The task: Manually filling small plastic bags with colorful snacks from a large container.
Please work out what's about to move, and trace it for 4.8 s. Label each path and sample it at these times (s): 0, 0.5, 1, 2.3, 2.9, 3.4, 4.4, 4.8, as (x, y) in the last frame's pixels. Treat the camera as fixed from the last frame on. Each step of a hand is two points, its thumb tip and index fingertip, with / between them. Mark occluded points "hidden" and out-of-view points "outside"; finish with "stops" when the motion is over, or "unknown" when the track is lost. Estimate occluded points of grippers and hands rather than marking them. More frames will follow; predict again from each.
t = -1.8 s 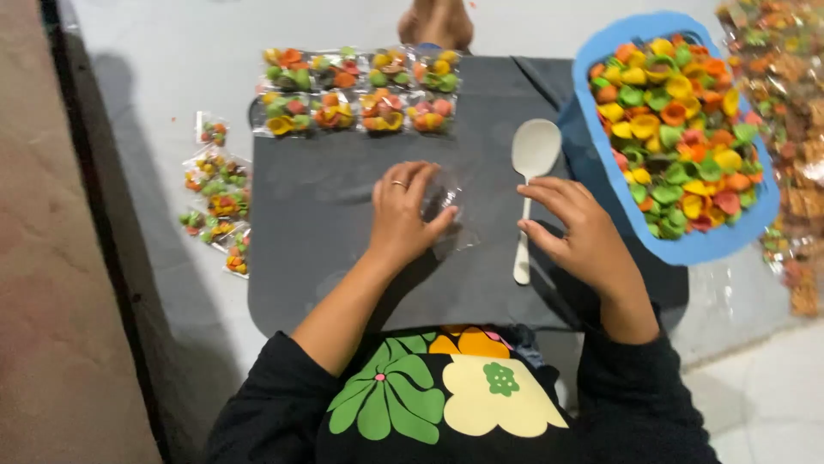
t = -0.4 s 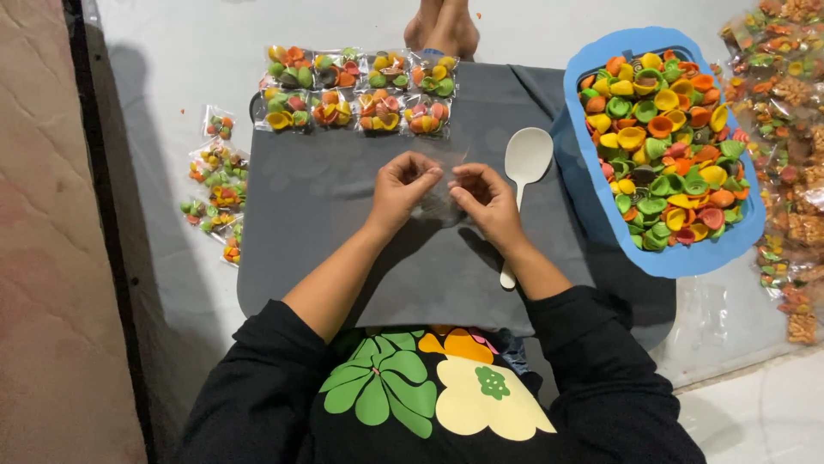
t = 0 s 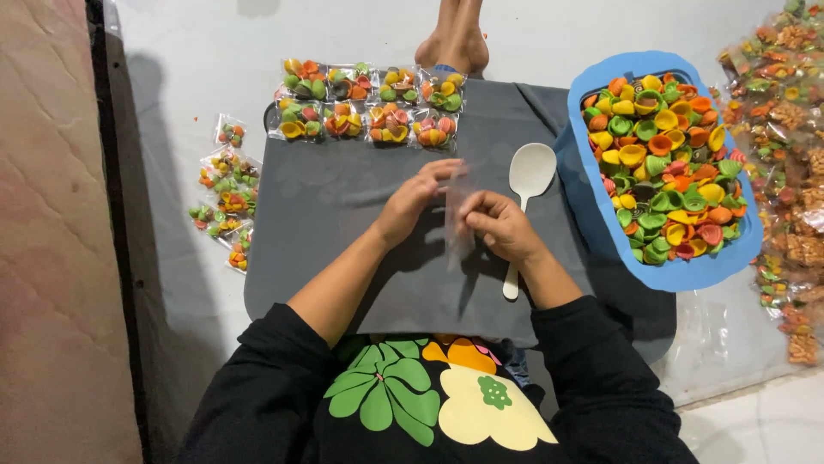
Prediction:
small clear plastic bag: (457, 217) (436, 194) (462, 197) (468, 185) (472, 190) (446, 196) (427, 200) (435, 201)
white plastic spoon: (525, 198) (525, 198) (525, 198) (525, 198) (525, 198) (525, 198) (524, 256) (793, 320)
left hand: (434, 181)/(461, 172) (429, 183)/(426, 182) (444, 183)/(430, 151) (429, 177)/(436, 172) (437, 196)/(458, 158) (427, 181)/(464, 172) (408, 160)/(448, 157) (417, 168)/(453, 162)
right hand: (465, 215)/(462, 208) (464, 210)/(455, 197) (500, 179)/(498, 166) (472, 198)/(474, 188) (462, 213)/(463, 181) (525, 229)/(510, 214) (512, 284)/(511, 277) outside

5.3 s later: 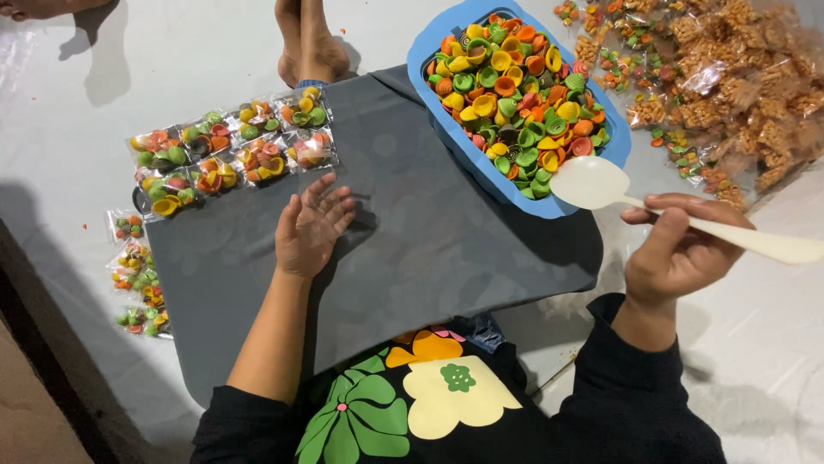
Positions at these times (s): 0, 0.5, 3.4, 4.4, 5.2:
white plastic spoon: (650, 209) (627, 205) hidden (335, 178) (335, 178)
filled snack packet: (158, 150) (158, 150) (158, 150) (159, 167) (183, 191)
filled snack packet: (169, 193) (169, 193) (169, 193) (169, 193) (180, 229)
filled snack packet: (206, 135) (206, 135) (206, 135) (206, 135) (208, 152)
left hand: (294, 199)/(330, 176) (298, 197)/(333, 177) (257, 384)/(263, 366) (155, 203)/(149, 205) (118, 177)/(122, 180)
right hand: (683, 207)/(702, 200) (639, 206)/(659, 202) (635, 271)/(622, 224) (169, 231)/(117, 178) (200, 243)/(154, 197)

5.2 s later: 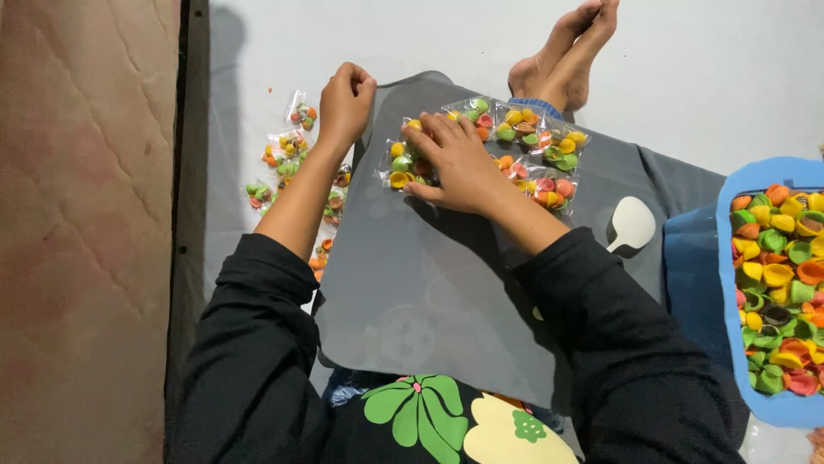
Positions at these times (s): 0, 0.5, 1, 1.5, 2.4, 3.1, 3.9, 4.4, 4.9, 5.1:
small clear plastic bag: (538, 237) (538, 237) (538, 237) (538, 237) (538, 237) (538, 237) (542, 219) (547, 235) (522, 262) (525, 270)
white plastic spoon: (613, 245) (613, 245) (613, 245) (613, 245) (613, 245) (613, 245) (613, 245) (613, 245) (703, 336) (774, 406)
filled snack packet: (415, 131) (412, 128) (400, 90) (417, 95) (415, 92) (404, 87) (401, 78) stops
filled snack packet: (404, 168) (400, 164) (384, 122) (405, 130) (405, 130) (385, 119) (387, 110) stops
filled snack packet: (471, 119) (466, 110) (468, 107) (459, 109) (462, 99) stops
filled snack packet: (459, 170) (459, 170) (459, 170) (459, 170) (445, 150) (442, 149) (431, 134) stops
filled snack packet: (512, 173) (512, 173) (512, 173) (512, 173) hidden (487, 158) (478, 148) stops
left hand: (368, 82)/(367, 85) (395, 70)/(391, 73) (383, 72)/(391, 73) (415, 108)/(415, 76) (411, 112)/(409, 72) (433, 159)/(452, 137) (490, 249)/(519, 222) (517, 261)/(523, 238) (504, 259)/(523, 233) (527, 258)/(533, 240)
right hand: (408, 188)/(405, 127) (406, 183)/(404, 118) (387, 137)/(391, 87) (472, 126)/(469, 88) (449, 157)/(457, 141) (490, 176)/(492, 161) (653, 233)/(645, 195) (553, 280)/(542, 262) (670, 380)/(675, 359) outside

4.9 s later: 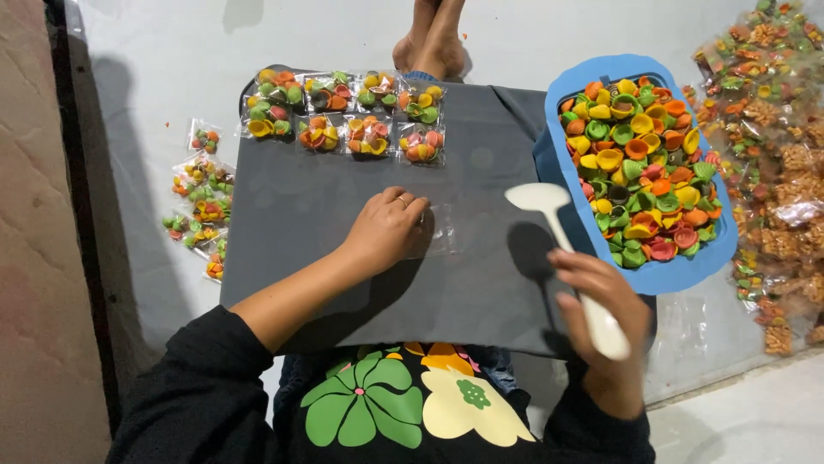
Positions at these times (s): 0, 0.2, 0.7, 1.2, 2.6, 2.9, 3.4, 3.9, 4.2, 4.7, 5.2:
small clear plastic bag: (431, 229) (428, 234) (420, 238) (447, 204) (459, 241) (467, 242) (449, 224) (449, 210) stops
white plastic spoon: (563, 245) (637, 291) (726, 280) (758, 292) (524, 171) (522, 171) (526, 187) (811, 330) (787, 286) (761, 259) outside
left hand: (416, 231)/(424, 202) (427, 223)/(428, 205) (424, 243)/(422, 236) (446, 208)/(446, 182) (457, 229)/(456, 181) (466, 243)/(460, 178) (459, 236)/(454, 235) (451, 232)/(445, 222) stops
right hand: (560, 296)/(560, 276) (751, 411)/(692, 368) outside/(819, 374) outside (475, 230)/(485, 208) (478, 230)/(483, 227) (485, 252)/(485, 237) outside outside/(822, 326) (795, 314)/(786, 299) outside

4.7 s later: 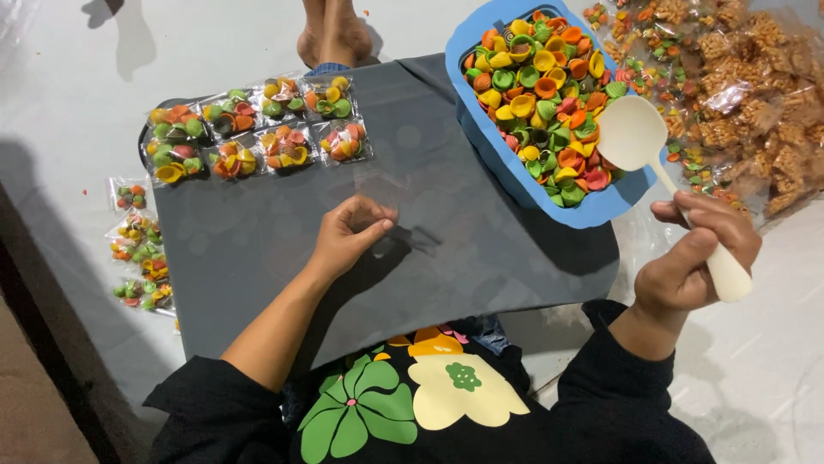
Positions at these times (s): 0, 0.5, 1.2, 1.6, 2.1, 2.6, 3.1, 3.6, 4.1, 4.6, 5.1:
small clear plastic bag: (385, 210) (389, 205) (389, 207) (394, 209) (401, 209) (409, 218) (406, 210) (369, 194) (361, 187) stops
white plastic spoon: (663, 180) (736, 145) (691, 113) (688, 122) (677, 140) (504, 181) (464, 207) (497, 196) (518, 199) (535, 197) (574, 199)
left hand: (387, 227)/(378, 221) (390, 226)/(382, 220) (392, 227)/(384, 221) (392, 229)/(385, 223) (398, 236)/(391, 228) (406, 242)/(400, 236) (407, 237)/(400, 222) (388, 223)/(387, 184) (363, 196)/(378, 178) (380, 218)/(380, 173) (379, 222)/(382, 179)
right hand: (713, 224)/(702, 211) (800, 199)/(792, 180) (772, 147)/(748, 136) (784, 147)/(746, 136) (786, 187)/(759, 166) (588, 195)/(573, 189) (540, 251)/(518, 239) (586, 267)/(571, 238) (605, 257)/(587, 235) (619, 259)/(605, 234) (661, 264)/(647, 234)

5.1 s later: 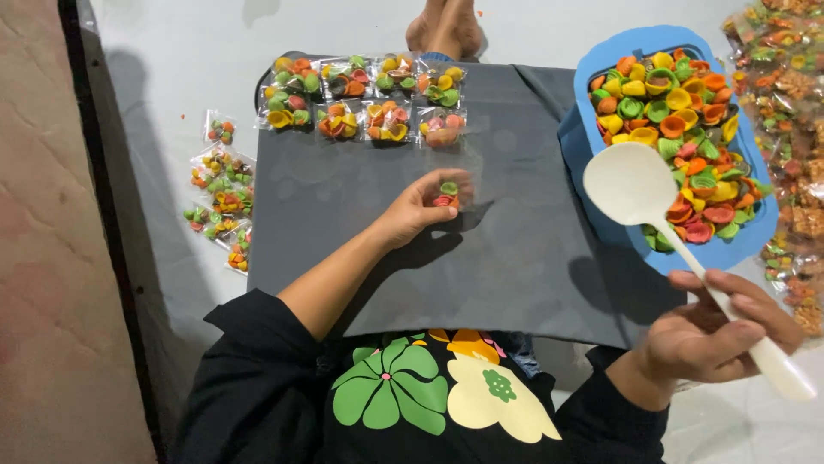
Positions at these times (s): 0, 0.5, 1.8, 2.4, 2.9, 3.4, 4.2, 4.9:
small clear plastic bag: (448, 178) (459, 178) (464, 189) (470, 197) (476, 223) (485, 238) (478, 230) (476, 232)
white plastic spoon: (676, 242) (734, 301) (728, 258) (736, 256) (625, 228) (612, 226) (616, 230) (605, 235)
left hand: (452, 216)/(465, 176) (456, 215)/(467, 175) (459, 216)/(469, 179) (462, 222)/(475, 186) (462, 236)/(481, 196) (458, 249)/(487, 212) (460, 214)/(468, 230) (461, 215)/(469, 239)
right hand: (762, 329)/(750, 296) outside (822, 315)/(803, 303) outside/(809, 304) (723, 270)/(701, 259) (695, 266)/(685, 256) (706, 269)/(693, 259) (688, 270)/(678, 263)

